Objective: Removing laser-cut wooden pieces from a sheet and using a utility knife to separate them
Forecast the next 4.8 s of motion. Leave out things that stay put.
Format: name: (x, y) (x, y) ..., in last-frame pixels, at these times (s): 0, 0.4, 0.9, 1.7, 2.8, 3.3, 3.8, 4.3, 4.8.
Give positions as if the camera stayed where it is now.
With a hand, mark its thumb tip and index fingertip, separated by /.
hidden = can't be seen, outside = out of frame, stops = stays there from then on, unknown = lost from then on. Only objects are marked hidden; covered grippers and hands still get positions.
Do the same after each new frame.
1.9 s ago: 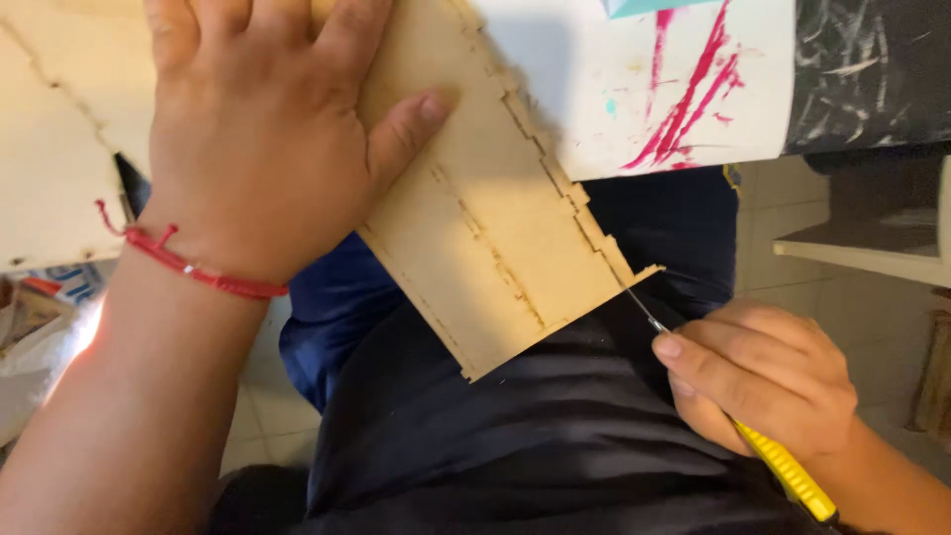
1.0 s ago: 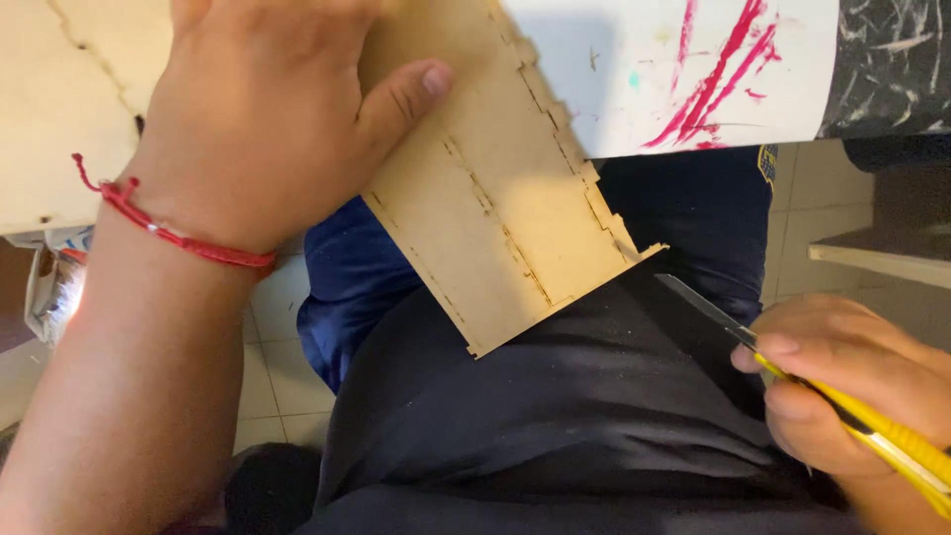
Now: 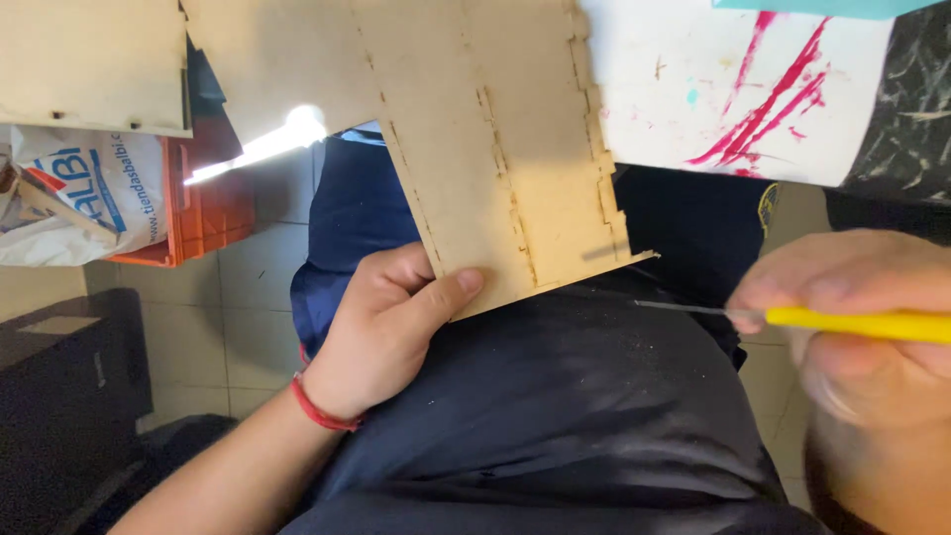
yellow utility knife: (847, 322) (851, 293) (846, 285) (914, 283) (678, 314) (621, 335) (614, 346) (598, 388) (615, 370)
large laser-cut wooden sheet with scored strips: (438, 97) (445, 96) (454, 121) (402, 25) (418, 128) (419, 187) (415, 187) (416, 185) (425, 174)
left hand: (474, 278)/(496, 276) (480, 275)/(524, 270) (487, 283)/(516, 292) (469, 297)/(483, 327) (379, 253)/(426, 304) (373, 257)/(404, 287) (374, 257)/(403, 289) (369, 254)/(403, 281) (376, 254)/(410, 254)
right hand: (849, 364)/(817, 300) (835, 309)/(795, 279) (849, 294)/(825, 271) (922, 310)/(888, 262) (616, 319)/(600, 281) (528, 321)/(523, 307) (514, 331)/(511, 319) (498, 356)/(493, 340) (513, 346)/(508, 334)

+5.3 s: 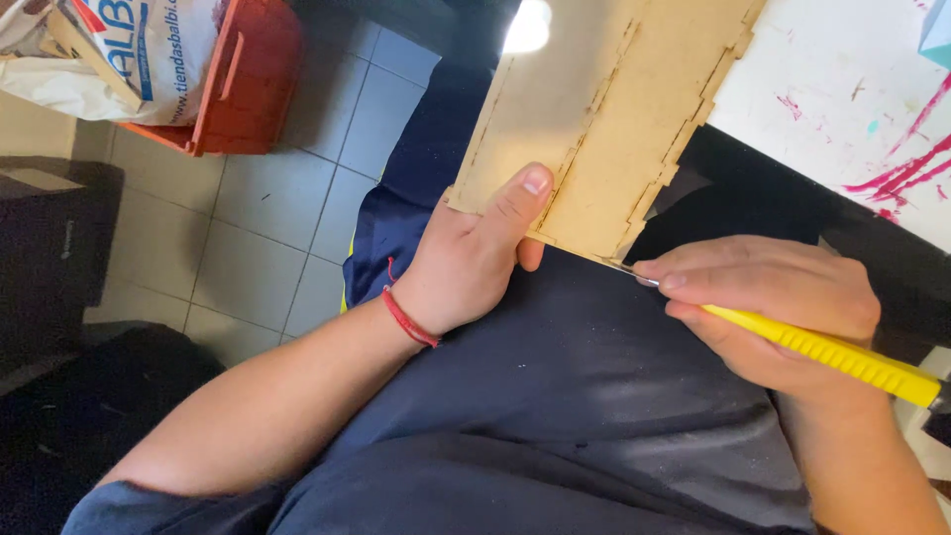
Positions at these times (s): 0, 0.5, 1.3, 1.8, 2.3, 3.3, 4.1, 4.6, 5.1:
yellow utility knife: (795, 339) (834, 333) (737, 301) (734, 326) (803, 333) (790, 299) (823, 419) (737, 421) (727, 412)
large laser-cut wooden sheet with scored strips: (602, 104) (605, 103) (594, 101) (587, 94) (603, 93) (605, 94) (641, 112) (633, 111) (632, 111)
left hand: (540, 172)/(530, 239) (536, 172)/(511, 253) (531, 170)/(521, 240) (532, 164)/(517, 246) (535, 166)/(518, 247) (541, 177)/(530, 226) (616, 224)/(575, 288) (613, 228)/(586, 295) (614, 230)/(590, 297)
right hand: (666, 302)/(661, 294) (754, 310)/(745, 287) (616, 266)/(609, 256) (614, 284)/(611, 274) (688, 299)/(678, 283) (667, 275)/(659, 263) (702, 332)/(733, 328) (675, 316)/(701, 334) (668, 310)/(693, 328)

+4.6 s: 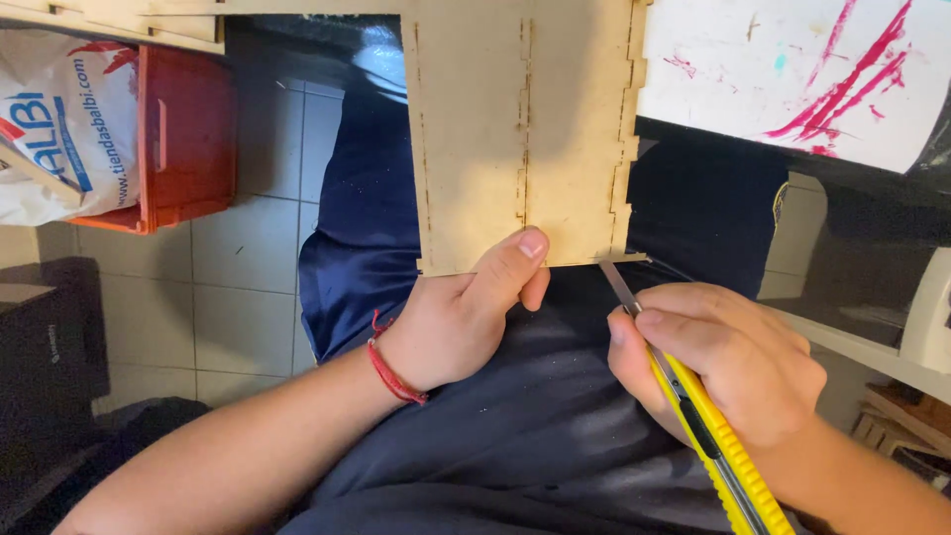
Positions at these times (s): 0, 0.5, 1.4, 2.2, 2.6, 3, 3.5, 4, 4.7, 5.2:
yellow utility knife: (698, 416) (687, 408) (682, 404) (767, 380) (677, 318) (718, 291) (704, 274) outside (836, 145) (711, 154)
large laser-cut wooden sheet with scored strips: (520, 104) (522, 104) (526, 101) (501, 56) outside outside outside outside outside outside
left hand: (531, 233)/(526, 306) (534, 235)/(531, 307) (535, 240)/(538, 305) (523, 230)/(546, 280) (509, 248)/(531, 296) (513, 245)/(531, 288) (508, 250)/(533, 191) (520, 309)/(544, 237) (521, 221)/(502, 272) (540, 131)/(530, 205)
right hand: (616, 313)/(646, 327) (609, 307)/(637, 322) (598, 321)/(615, 329) (685, 294)/(720, 303) (616, 262)/(636, 243) (602, 237)/(658, 237) (597, 241)/(649, 224) (928, 201)/(772, 165) (685, 60)/(692, 28) (641, 76)/(633, 62)

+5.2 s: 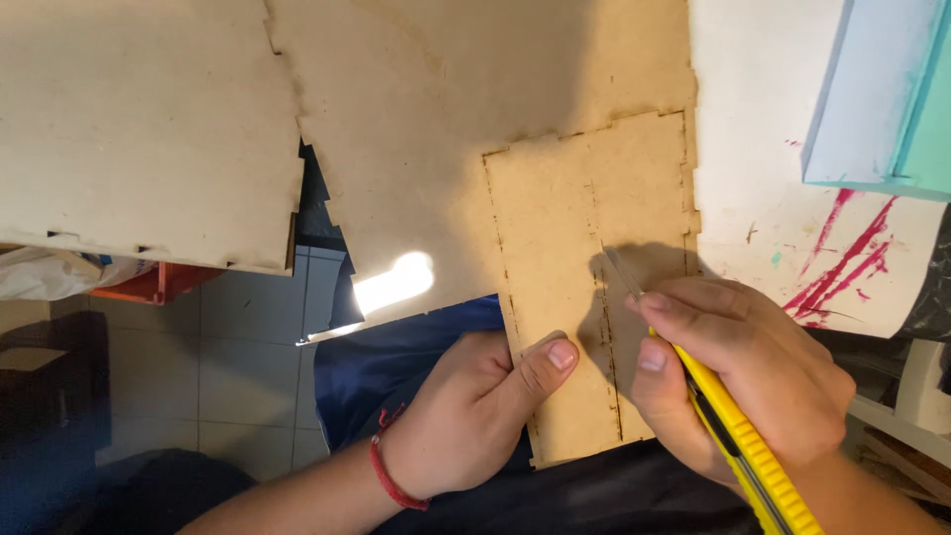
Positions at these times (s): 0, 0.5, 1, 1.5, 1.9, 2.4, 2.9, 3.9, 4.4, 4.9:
yellow utility knife: (721, 413) (716, 411) (701, 413) (687, 414) (685, 435) (683, 455) (818, 374) (811, 311) (845, 312) (767, 427)
large laser-cut wooden sheet with scored strips: (528, 178) (530, 185) (531, 187) (535, 187) (544, 199) (550, 207) (558, 190) (554, 201) stops
left hand: (568, 350)/(556, 397) (568, 352)/(564, 396) (568, 355)/(530, 403) (563, 352)/(528, 401) (567, 358)/(543, 403) (571, 366)/(538, 410) (585, 372)/(609, 353) (577, 383)/(545, 387) (584, 382)/(583, 385) (596, 333)/(621, 349)
right hand: (657, 324)/(649, 306) (653, 330)/(654, 302) (649, 327)/(640, 314) (651, 333)/(641, 323) (653, 353)/(646, 341) (650, 378)/(646, 371) (751, 319)/(705, 265) (711, 266)/(691, 196) (742, 274)/(717, 204) (696, 337)/(672, 308)

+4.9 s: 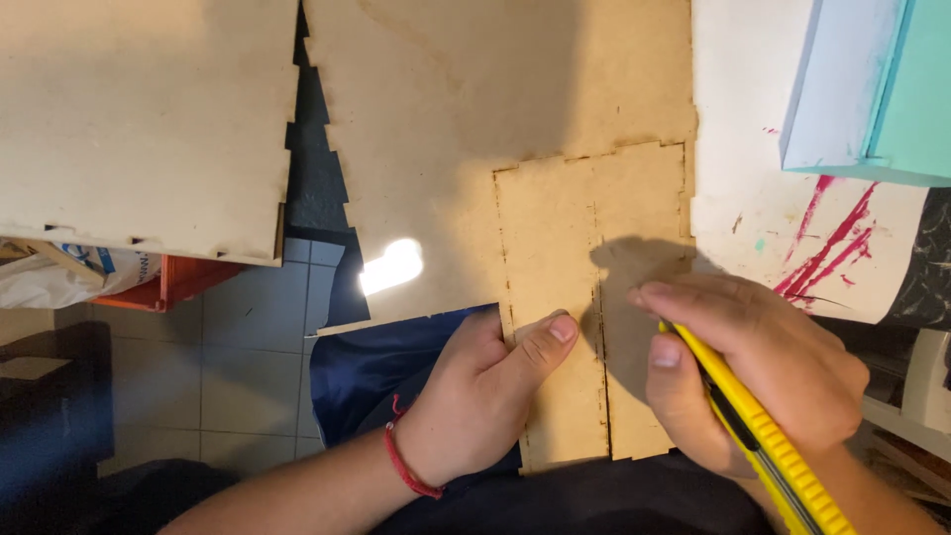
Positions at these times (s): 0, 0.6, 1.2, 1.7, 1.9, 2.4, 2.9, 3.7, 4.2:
yellow utility knife: (736, 404) (707, 393) (674, 401) (670, 407) (669, 411) (686, 408) (683, 398) (663, 421) (687, 433)
left hand: (574, 320)/(601, 337) (568, 321)/(581, 360) (556, 317)/(508, 375) (554, 317)/(523, 374) (553, 317)/(516, 375) (554, 317)/(505, 372) (555, 318)/(515, 376) (556, 318)/(508, 376) (560, 322)/(497, 380)
right hand: (666, 319)/(645, 293) (650, 319)/(634, 287) (635, 318)/(622, 304) (636, 332)/(623, 314) (633, 341)/(622, 319) (641, 336)/(629, 309) (638, 327)/(626, 305) (633, 343)/(618, 322) (646, 351)/(628, 338)

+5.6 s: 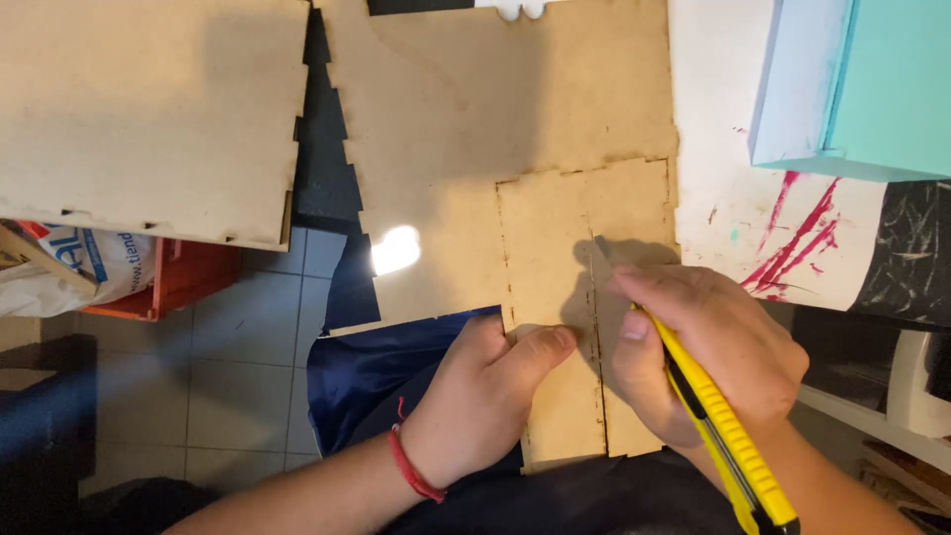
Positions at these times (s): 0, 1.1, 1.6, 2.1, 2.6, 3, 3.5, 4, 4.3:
yellow utility knife: (695, 394) (648, 397) (658, 417) (655, 431) (794, 264) (837, 240) (831, 238) (919, 393) (853, 446)
large laser-cut wooden sheet with scored strips: (530, 205) (538, 202) (542, 209) (539, 209) (538, 205) (542, 205) (542, 208) (553, 217) (546, 216)
left hand: (573, 335)/(544, 378) (568, 334)/(513, 385) (571, 338)/(519, 386) (567, 334)/(510, 384) (576, 346)/(566, 357) (574, 342)/(549, 349) (574, 340)/(567, 347) (573, 367)/(563, 363) (575, 421)/(587, 370)
right hand: (643, 303)/(624, 279) (616, 316)/(611, 289) (623, 334)/(613, 304) (633, 342)/(613, 323) (759, 216)/(711, 165) (797, 183)/(735, 145) (760, 175)/(713, 143) (856, 287)/(859, 252) (724, 379)/(759, 305)

